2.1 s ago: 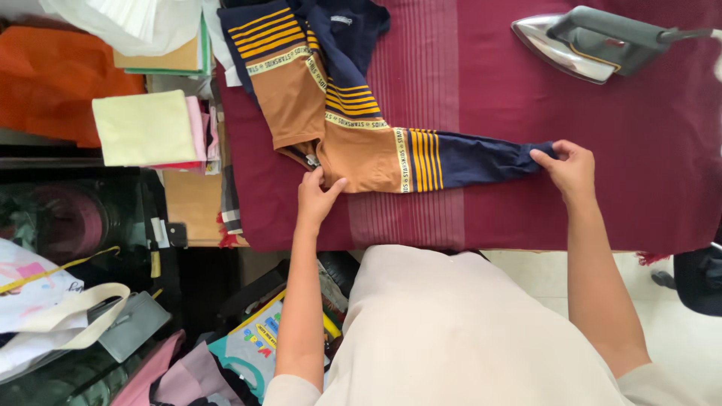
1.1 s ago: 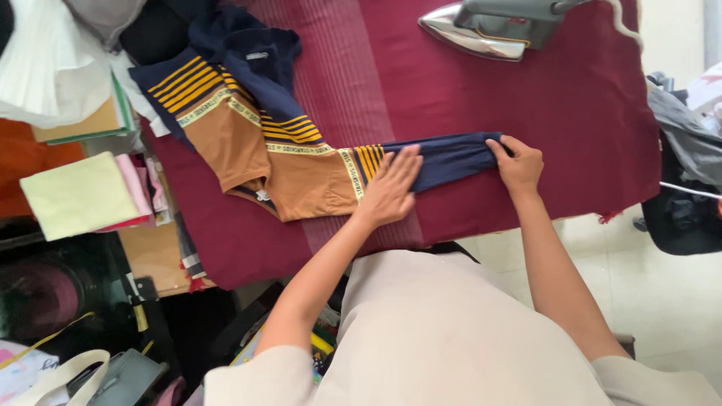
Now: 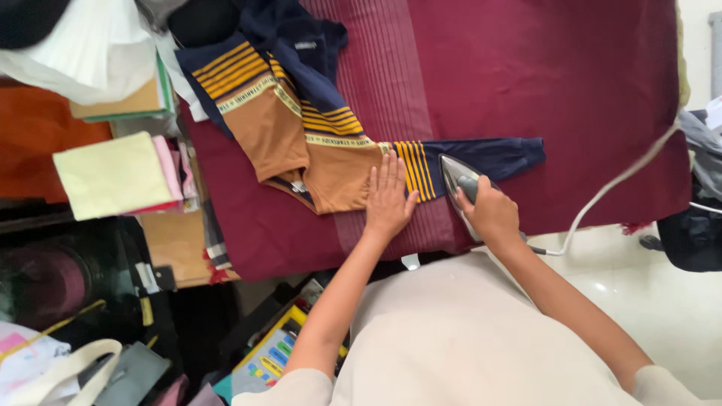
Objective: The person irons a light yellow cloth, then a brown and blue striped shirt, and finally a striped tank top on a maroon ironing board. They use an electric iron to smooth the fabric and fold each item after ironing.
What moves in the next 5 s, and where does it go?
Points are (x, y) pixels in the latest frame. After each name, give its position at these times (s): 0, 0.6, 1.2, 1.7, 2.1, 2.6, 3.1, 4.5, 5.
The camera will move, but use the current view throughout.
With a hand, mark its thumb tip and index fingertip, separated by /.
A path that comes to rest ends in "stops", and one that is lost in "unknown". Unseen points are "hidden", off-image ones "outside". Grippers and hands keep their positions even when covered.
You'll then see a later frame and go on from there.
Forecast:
brown and navy striped long-sleeve shirt: (327, 133) (316, 134) (313, 126) (318, 124) (323, 139) (323, 141) (318, 136) (314, 122) (369, 194)
gray electric iron: (472, 201) (442, 156) (502, 174) (528, 145) (527, 173) (368, 215) (371, 214) (500, 45) (500, 45)
left hand: (418, 191)/(400, 158) (412, 190)/(392, 157) (410, 188)/(390, 155) (411, 189)/(392, 156) (324, 217)/(310, 206) (325, 213)/(328, 217) (323, 211)/(325, 215) (315, 192)/(316, 182) (309, 146)/(315, 143)
right hand: (458, 182)/(481, 181) (434, 143)/(456, 144) (499, 152)/(523, 157) (523, 134)/(550, 136) (536, 140)/(534, 150) (359, 191)/(369, 196) (364, 191)/(378, 180) (456, 170)/(457, 131) (541, 161)/(532, 154)

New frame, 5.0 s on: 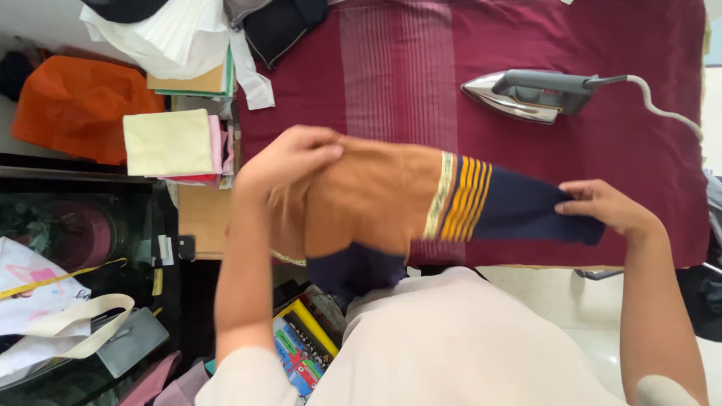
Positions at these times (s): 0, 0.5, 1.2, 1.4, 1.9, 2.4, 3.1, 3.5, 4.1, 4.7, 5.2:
brown and navy striped long-sleeve shirt: (384, 209) (383, 184) (384, 190) (386, 187) (375, 191) (361, 199) (359, 194) (358, 195) (360, 191) (359, 195) (351, 193)
gray electric iron: (530, 95) (526, 93) (524, 189) (529, 175) (443, 178) (378, 172) (380, 165) (383, 137) (365, 152) (437, 78) (561, 94)
left hand: (336, 154)/(342, 153) (365, 114)/(357, 117) (358, 119)/(359, 126) (358, 117)/(357, 125) (352, 115)/(349, 115) (349, 118)/(348, 119) (342, 116)/(345, 118) (346, 116)/(348, 119) (343, 113)/(341, 115) (301, 195)/(297, 198) (292, 203)/(287, 207)
right hand: (557, 208)/(549, 201) (518, 98)/(540, 72) (515, 187)/(539, 177) (516, 179)/(537, 168) (448, 161)/(457, 162) (380, 159)/(394, 165) (386, 148)/(395, 150) (389, 128)/(405, 122) (360, 154)/(376, 148) (447, 85)/(462, 70) (480, 109)/(491, 89)

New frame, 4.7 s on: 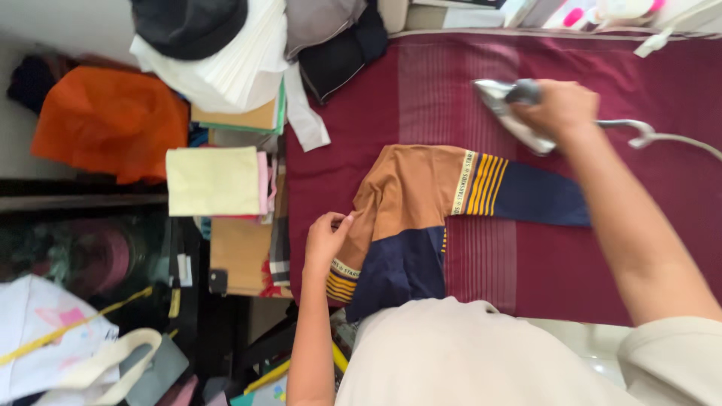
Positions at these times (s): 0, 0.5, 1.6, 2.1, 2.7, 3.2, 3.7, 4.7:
brown and navy striped long-sleeve shirt: (412, 220) (405, 211) outside (455, 138) (454, 149) (455, 170) (454, 178) (446, 172)
gray electric iron: (525, 113) (655, 138) stops
left hand: (349, 214)/(342, 216) (339, 222)/(331, 224) outside (369, 57)/(376, 51) (379, 207)/(368, 219) (367, 235)/(354, 230) (382, 175)/(351, 161) (438, 102)/(438, 96)
right hand: (512, 112)/(528, 97) (543, 140)/(560, 121) outside (397, 307)/(392, 280) (547, 206)/(567, 212) (552, 242)/(578, 234) (510, 178)/(543, 152) (552, 122)/(556, 93)

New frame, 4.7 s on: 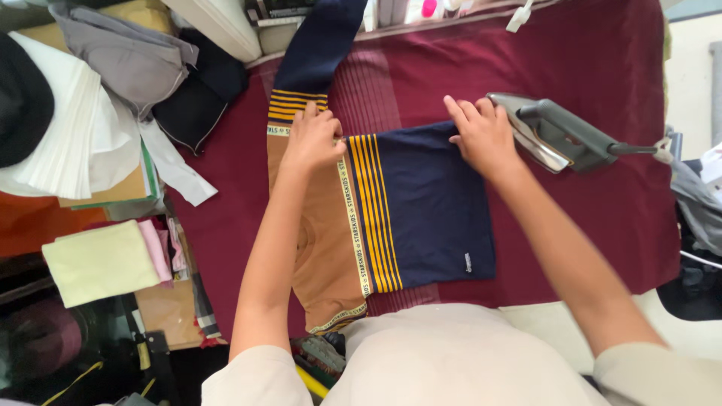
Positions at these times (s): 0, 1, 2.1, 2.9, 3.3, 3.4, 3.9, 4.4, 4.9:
brown and navy striped long-sleeve shirt: (372, 205) (380, 195) (385, 206) (383, 200) (381, 203) (380, 202) (379, 212) (383, 187) (394, 194)
gray electric iron: (555, 133) (555, 131) (494, 180) (449, 134) (447, 127) (450, 163) (447, 131) (464, 184) (480, 215)
left hand: (338, 143)/(336, 138) (460, 213)/(462, 184) (427, 114)/(412, 113) (363, 129)/(356, 124) (363, 129)/(356, 127) (363, 129)/(355, 127) (356, 138)/(354, 128) (321, 256)/(310, 259) (319, 259)/(318, 265)
right hand: (458, 136)/(454, 107) (547, 128)/(575, 107) (478, 172)/(504, 167) (433, 142)/(450, 126) (434, 136)/(450, 120) (442, 176)/(449, 155) (437, 139)/(452, 122) (452, 189)/(469, 177) (470, 219)/(486, 209)

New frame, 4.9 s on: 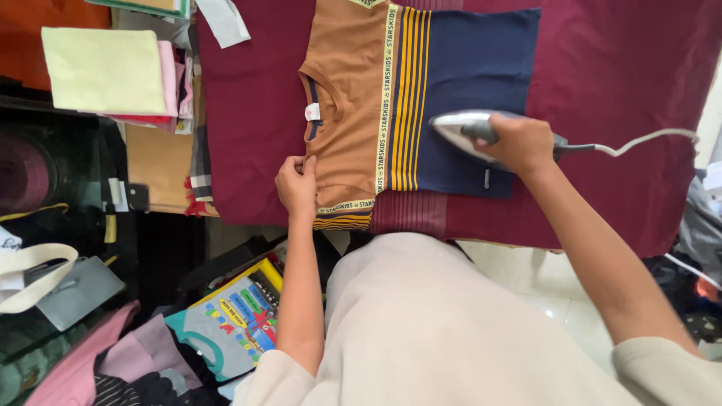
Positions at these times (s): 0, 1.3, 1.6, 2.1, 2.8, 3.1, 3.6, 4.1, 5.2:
brown and navy striped long-sleeve shirt: (408, 99) (388, 81) (389, 75) (391, 77) (391, 82) (395, 76) (396, 78) (402, 80) (400, 70)
gray electric iron: (487, 138) (320, 92) (318, 89) (300, 48) (312, 119) (312, 112) (356, 166) (329, 157) (605, 59)
left hand: (312, 154)/(308, 163) (306, 27)/(297, 34) (309, 27)/(303, 33) (284, 74)/(280, 92) (301, 114)/(298, 126) (280, 118)/(283, 131) (317, 128)/(306, 124) (309, 123)/(302, 125) (325, 16)/(296, 2)
right hand: (473, 150)/(491, 141) (334, 78)/(353, 79) (332, 79)/(352, 77) (314, 41)/(334, 37) (326, 101)/(344, 102) (324, 96)/(342, 98) (363, 139)/(382, 144) (335, 158)/(355, 154) (551, 18)/outside

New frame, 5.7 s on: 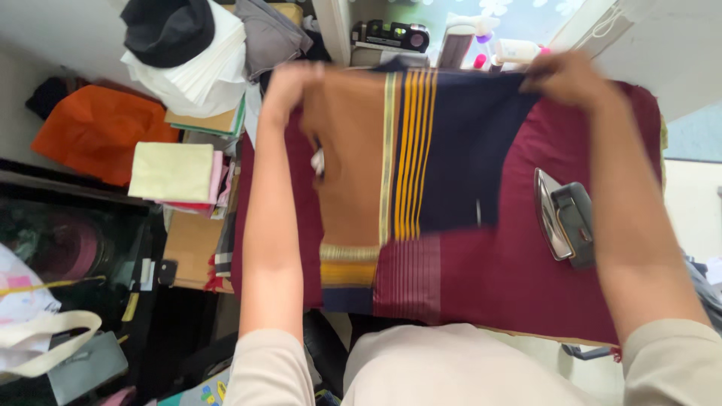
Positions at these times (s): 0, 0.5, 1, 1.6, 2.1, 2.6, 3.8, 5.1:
brown and navy striped long-sleeve shirt: (408, 156) (490, 77) (424, 205) (419, 218) (380, 219) (390, 218) (410, 212) (409, 192)
gray electric iron: (567, 220) (567, 220) (567, 220) (565, 213) (406, 211) (561, 204) (568, 203) (568, 203)
left hand: (321, 75)/(321, 80) (310, 103)/(315, 96) (337, 261)/(331, 260) (375, 269)/(380, 264) (336, 246)/(325, 251) (365, 196)/(352, 182) (372, 106)/(368, 96) (365, 121)/(362, 116)

